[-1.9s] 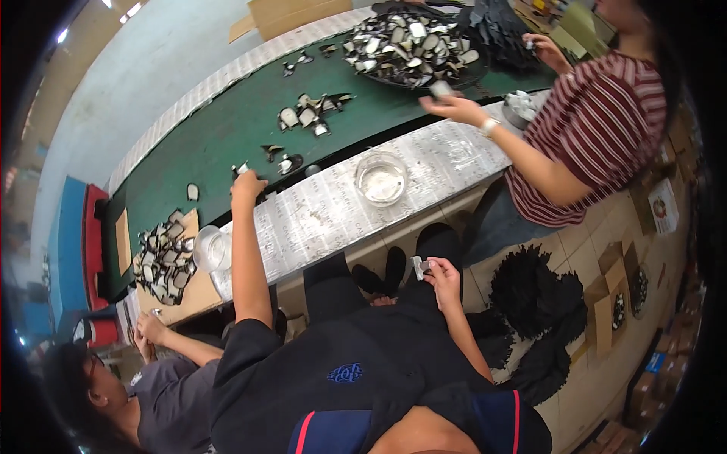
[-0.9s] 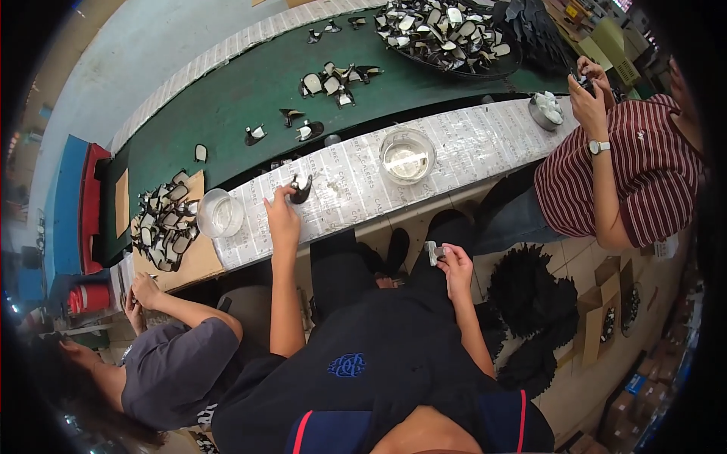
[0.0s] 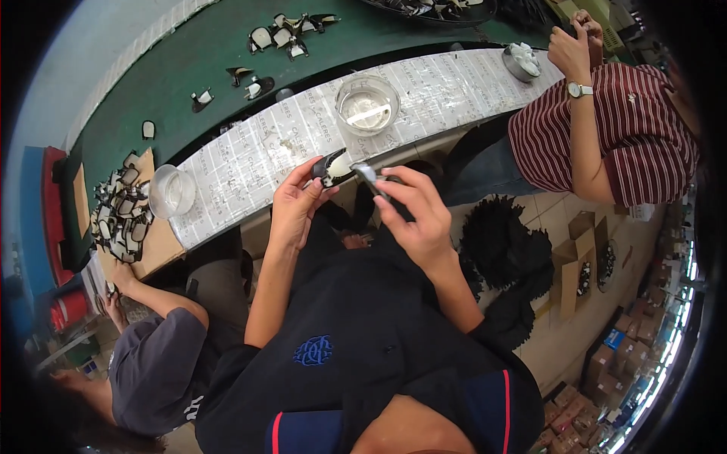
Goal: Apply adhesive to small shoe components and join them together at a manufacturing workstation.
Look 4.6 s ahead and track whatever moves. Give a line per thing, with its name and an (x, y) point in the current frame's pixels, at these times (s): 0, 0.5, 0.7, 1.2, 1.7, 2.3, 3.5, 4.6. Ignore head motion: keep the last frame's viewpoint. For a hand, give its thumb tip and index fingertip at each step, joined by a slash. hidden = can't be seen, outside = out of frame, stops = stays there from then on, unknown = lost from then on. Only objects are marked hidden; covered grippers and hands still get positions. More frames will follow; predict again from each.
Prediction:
small grey folded applicator pad: (366, 175) (351, 185) (350, 187) (372, 198) (357, 186) (381, 171) (377, 183) (415, 175)
black and white shoe heel: (333, 168) (340, 181) (340, 182) (342, 183) (343, 187) (351, 183) (349, 178) (351, 189)
left hand: (321, 178)/(320, 158) (334, 192)/(332, 171) (333, 192)/(332, 171) (334, 192)/(334, 172) (340, 196)/(338, 174) (337, 194)/(337, 173) (334, 188)/(337, 174) (331, 191)/(339, 170)
right hand: (383, 199)/(386, 183) (362, 214)/(362, 198) (362, 214)/(363, 199) (387, 216)/(392, 198) (372, 209)/(371, 192) (395, 194)/(398, 176) (388, 203)/(391, 186) (423, 191)/(434, 174)

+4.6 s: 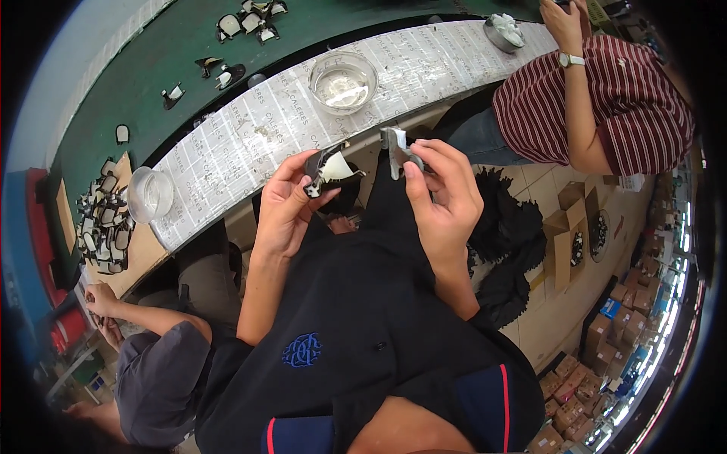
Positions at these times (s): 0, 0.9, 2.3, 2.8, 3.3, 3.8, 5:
small grey folded applicator pad: (396, 150) (346, 190) (390, 56) (394, 58) (390, 55) stops
right hand: (407, 166)/(417, 148) (361, 215)/(364, 196) (406, 56)/(404, 53) (409, 57)/(406, 55) (408, 56)/(405, 53) stops

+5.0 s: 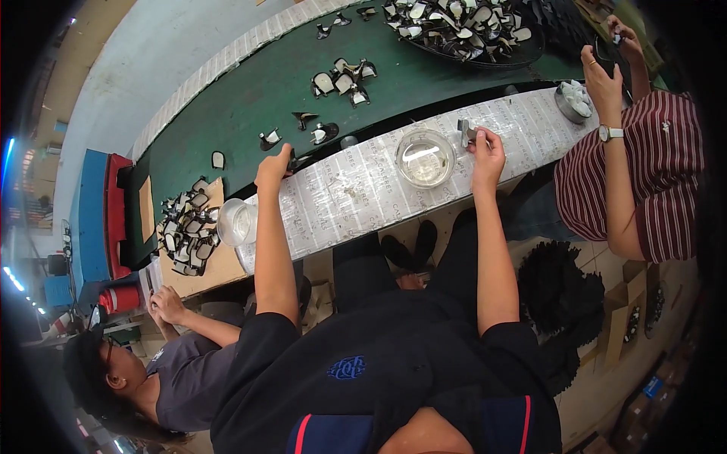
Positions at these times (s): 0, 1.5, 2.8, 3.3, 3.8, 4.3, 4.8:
black and white shoe heel: (296, 162) (279, 116) stops
black and white shoe heel: hidden (294, 165) (313, 106) (310, 126) stops
black and white shoe heel: hidden hidden hidden hidden (283, 170) (266, 153) (291, 89)
left hand: (291, 147)/(285, 168) (287, 162)/(282, 167) (295, 169)/(277, 178) (291, 174)/(283, 177) (277, 163)/(269, 164) (269, 149)/(268, 152) (281, 80)/(269, 74)

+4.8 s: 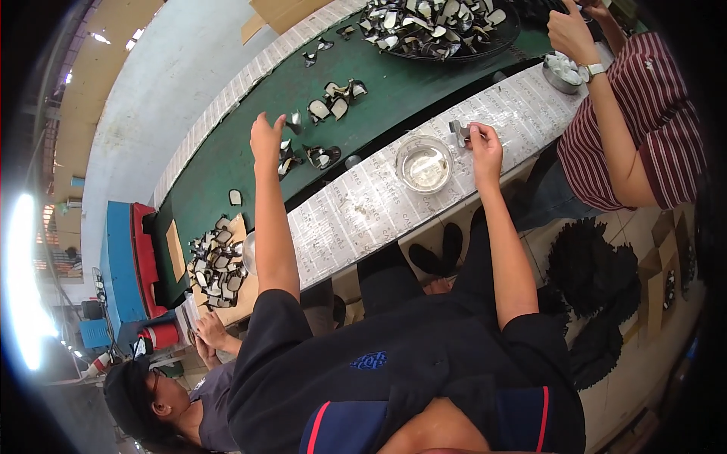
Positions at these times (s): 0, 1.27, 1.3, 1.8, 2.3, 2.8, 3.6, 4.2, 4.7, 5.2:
left hand: (283, 115)/(271, 112) (338, 169)/(332, 187) (338, 169)/(331, 187) (337, 171)/(334, 184) (336, 174)/(334, 176) (324, 182)/(328, 180) (331, 180)/(327, 189) (323, 179)/(313, 188) (333, 170)/(327, 181) (329, 191)/(324, 187)

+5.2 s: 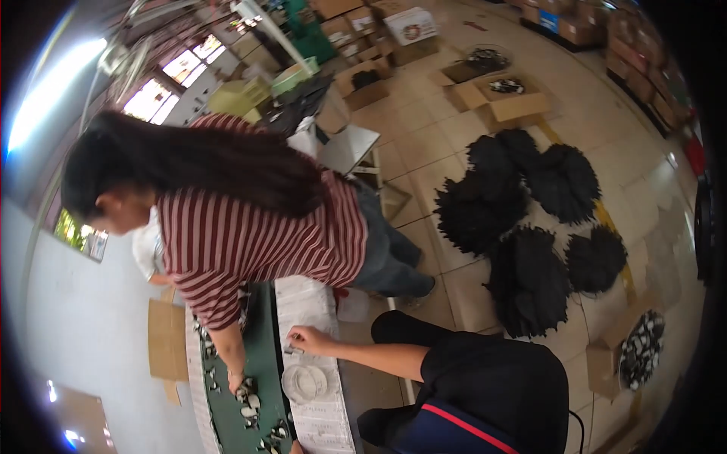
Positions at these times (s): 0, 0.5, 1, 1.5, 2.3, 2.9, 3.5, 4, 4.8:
small grey folded applicator pad: (291, 344) (297, 334) (298, 343) (298, 343) (304, 336) (306, 335) stops
black and white shoe heel: hidden hidden hidden (299, 441) (267, 420) stops
left hand: (307, 441)/(304, 441) (285, 434)/(290, 434) (291, 440)/(293, 439) (294, 439)/(293, 442) (259, 420)/(253, 416) (297, 434)/(310, 442) (305, 440)/(319, 447) (306, 443)/(315, 440) (276, 449)/(278, 446)
right hand: (289, 341)/(290, 338) (292, 338)/(294, 335) (298, 332)/(299, 332) (296, 332)/(295, 333) (301, 326)/(300, 326) stops

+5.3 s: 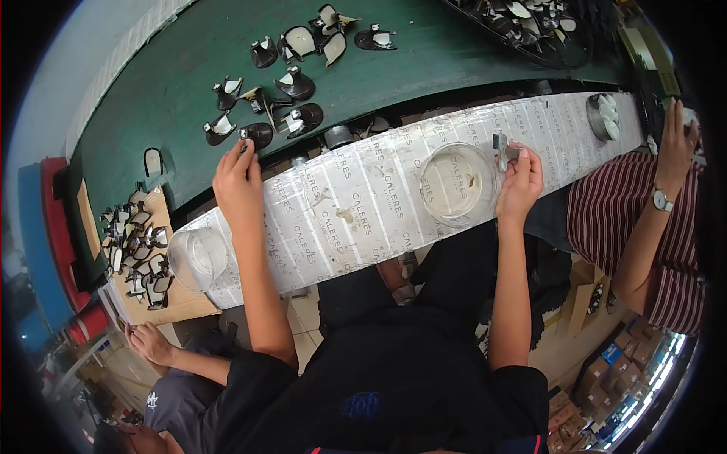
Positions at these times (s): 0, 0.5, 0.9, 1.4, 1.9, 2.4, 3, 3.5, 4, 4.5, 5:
small grey folded applicator pad: (502, 151) (500, 145) (499, 144) (495, 141) (493, 139) (493, 138) (494, 143) (502, 141) (498, 145) (488, 130) (489, 139)
left hand: (250, 158)/(250, 139) (367, 124)/(378, 116) (363, 116)/(365, 116) (359, 111)/(361, 113) (371, 116)/(377, 107) (360, 77)/(365, 74) (348, 104)/(356, 98) (387, 118)/(392, 110) (414, 106)/(389, 112) (393, 96)/(388, 109) (370, 77)/(369, 79)
right hand: (525, 153)/(520, 147) (523, 150)/(517, 143) (521, 146)/(514, 140) (517, 142)/(509, 138) (514, 140)/(506, 137) (514, 139)/(507, 135) (515, 144)/(507, 139) (525, 147)/(516, 143) (514, 144)/(507, 140) (502, 134)/(496, 129) (502, 137)/(497, 132)

